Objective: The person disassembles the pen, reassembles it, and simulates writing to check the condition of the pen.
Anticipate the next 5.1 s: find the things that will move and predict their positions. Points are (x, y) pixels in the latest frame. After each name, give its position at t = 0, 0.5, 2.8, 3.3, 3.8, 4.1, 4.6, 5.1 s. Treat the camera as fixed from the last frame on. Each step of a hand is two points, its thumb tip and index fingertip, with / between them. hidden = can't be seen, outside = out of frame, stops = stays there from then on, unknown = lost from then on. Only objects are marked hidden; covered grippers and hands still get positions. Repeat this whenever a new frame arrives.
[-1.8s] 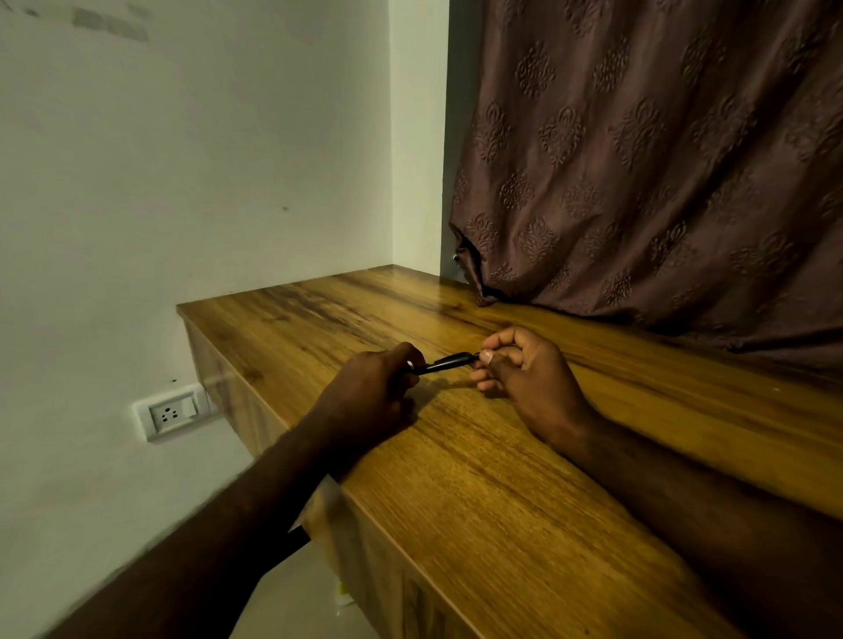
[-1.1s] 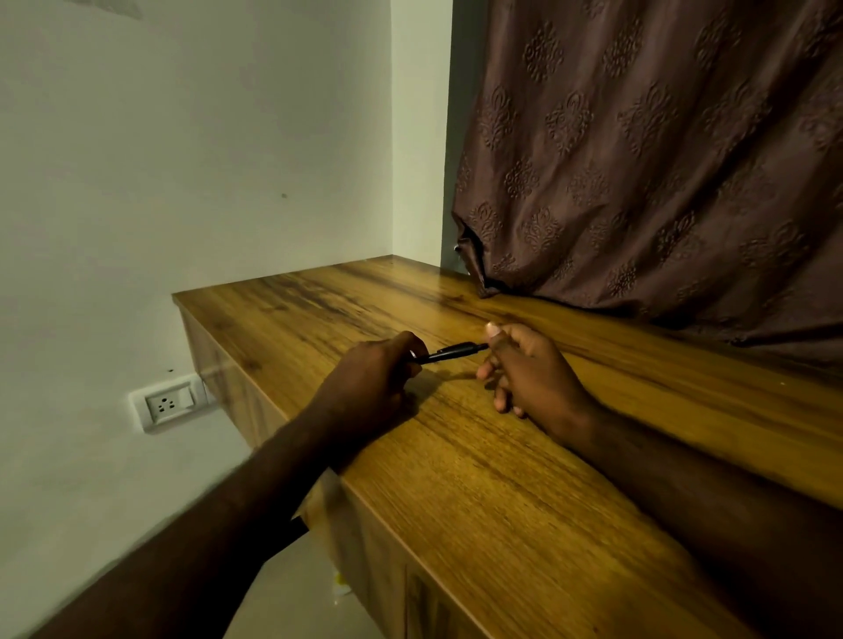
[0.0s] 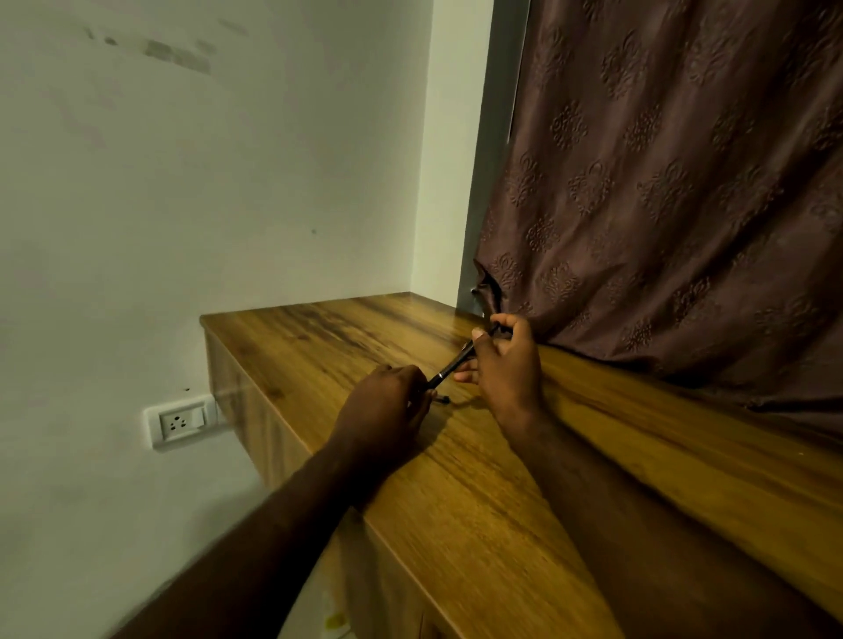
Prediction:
black click pen: (460, 358) (477, 332) (508, 270) (519, 276) (537, 276) stops
left hand: (437, 386)/(433, 382) (441, 404)/(432, 400) (462, 391)/(429, 333) (466, 392)/(447, 333) (465, 393)/(450, 337) (465, 393)/(451, 338) (476, 394)/(460, 338) (475, 396)/(460, 337)
right hand: (473, 331)/(490, 313) (478, 323)/(511, 280) (548, 208)/(516, 246) (553, 211)/(526, 255) (580, 210)/(548, 251) (578, 209)/(550, 253) (579, 197)/(548, 249) (576, 206)/(550, 251)

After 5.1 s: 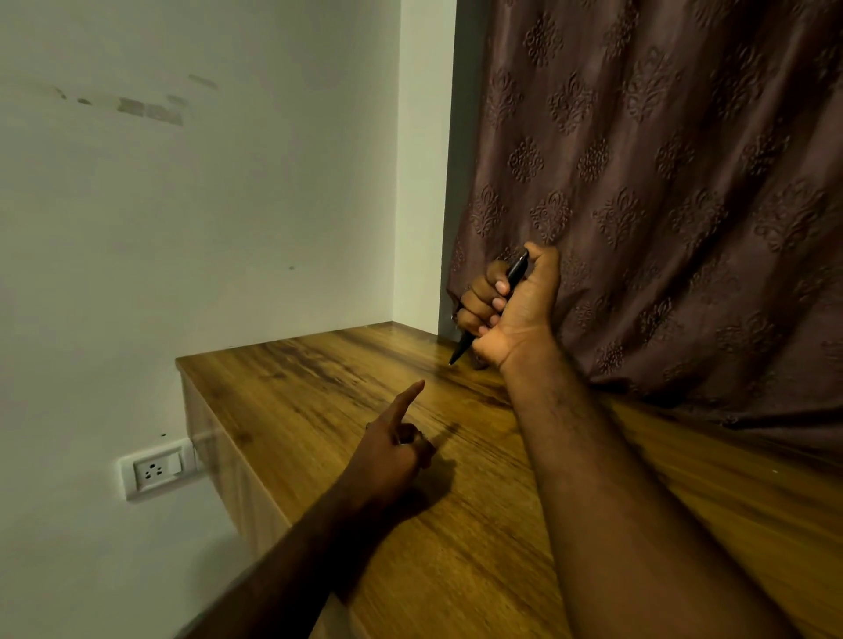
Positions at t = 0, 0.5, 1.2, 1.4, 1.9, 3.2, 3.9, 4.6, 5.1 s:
black click pen: (490, 307) (500, 306) (477, 311) (468, 302) (465, 285) (469, 292) (463, 300) (452, 304) (443, 303)
left hand: (441, 433)/(425, 374) (438, 436)/(425, 375) (436, 438)/(424, 370) (441, 436)/(423, 370) (444, 434)/(413, 362) (448, 436)/(405, 359) (446, 435)/(393, 350) (437, 431)/(384, 353) (431, 422)/(405, 376)
right hand: (523, 243)/(500, 288) (545, 252)/(512, 285) (500, 262)/(481, 274) (468, 264)/(447, 266) (475, 251)/(491, 225) (484, 260)/(502, 240) (465, 288)/(498, 257) (455, 285)/(477, 246) (445, 283)/(461, 242)

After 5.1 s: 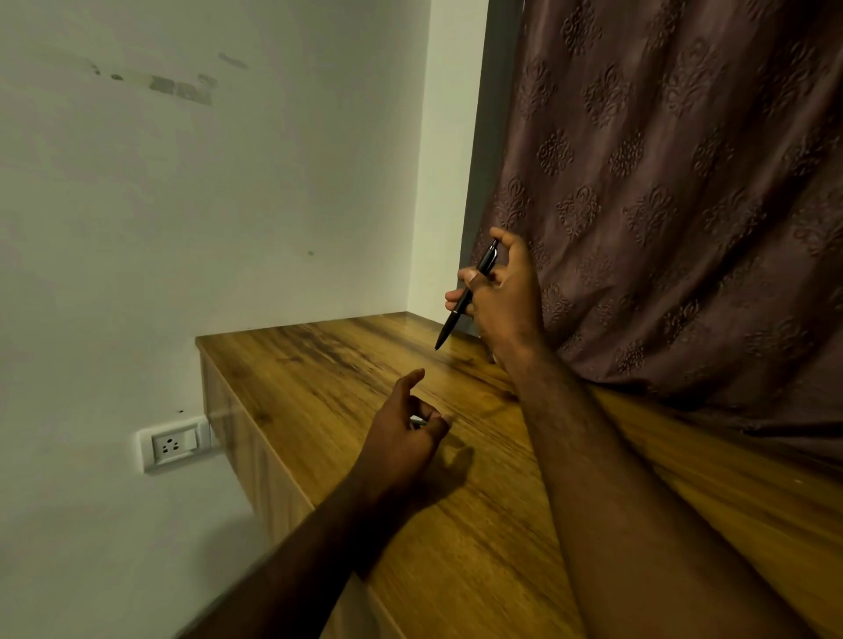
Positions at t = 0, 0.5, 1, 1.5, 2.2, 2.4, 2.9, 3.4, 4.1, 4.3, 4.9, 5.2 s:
black click pen: (468, 294) (481, 282) (500, 274) (503, 278) (462, 288) (462, 293) (458, 297) (468, 296) (468, 295) (464, 302) (462, 308) (463, 310)
left hand: (451, 412)/(426, 365) (448, 410)/(423, 364) (443, 409)/(416, 366) (449, 409)/(395, 340) (452, 407)/(384, 328) (448, 401)/(377, 328) (449, 401)/(383, 329) (448, 404)/(385, 328) (445, 404)/(380, 328) (446, 402)/(379, 328) (449, 405)/(384, 329) (450, 408)/(387, 331)
right hand: (471, 273)/(489, 232) (491, 266)/(519, 238) (515, 262)/(556, 250) (520, 265)/(560, 247) (480, 269)/(513, 249) (480, 275)/(511, 254) (474, 278)/(506, 256) (486, 280)/(522, 260) (486, 278)/(522, 258) (482, 284)/(514, 264) (482, 289)/(515, 271) (483, 292)/(515, 273)

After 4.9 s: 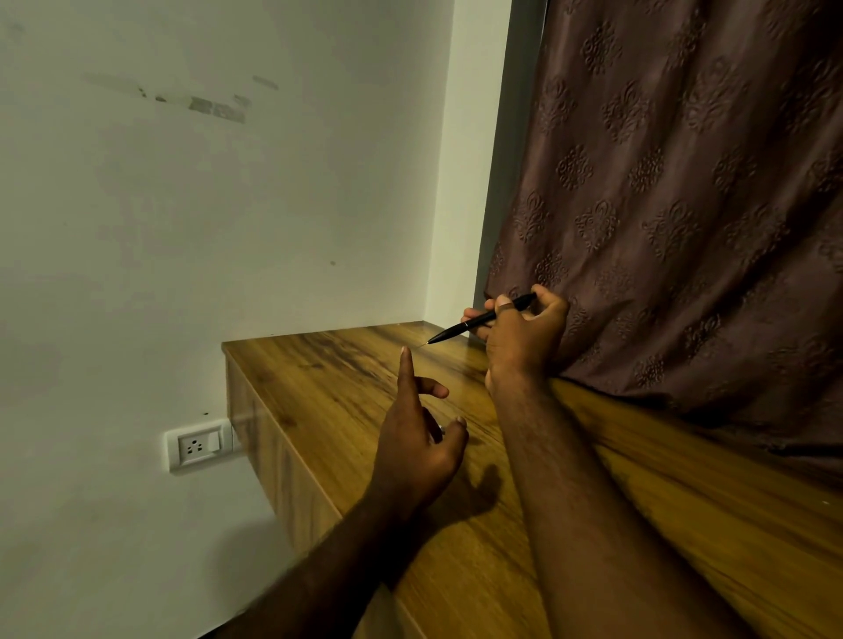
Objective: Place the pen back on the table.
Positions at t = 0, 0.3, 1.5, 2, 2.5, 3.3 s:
black click pen: (482, 319) (483, 321) (467, 325) (438, 362) (446, 431) (445, 440)
left hand: (468, 414)/(406, 339) (470, 417)/(410, 340) (474, 421)/(410, 339) (397, 381)/(402, 371) (407, 422)/(410, 426) (407, 420)/(404, 435)
right hand: (502, 301)/(534, 284) (503, 304)/(535, 286) (485, 308)/(516, 288) (453, 348)/(469, 331) (474, 442)/(483, 441) (481, 433)/(475, 425)

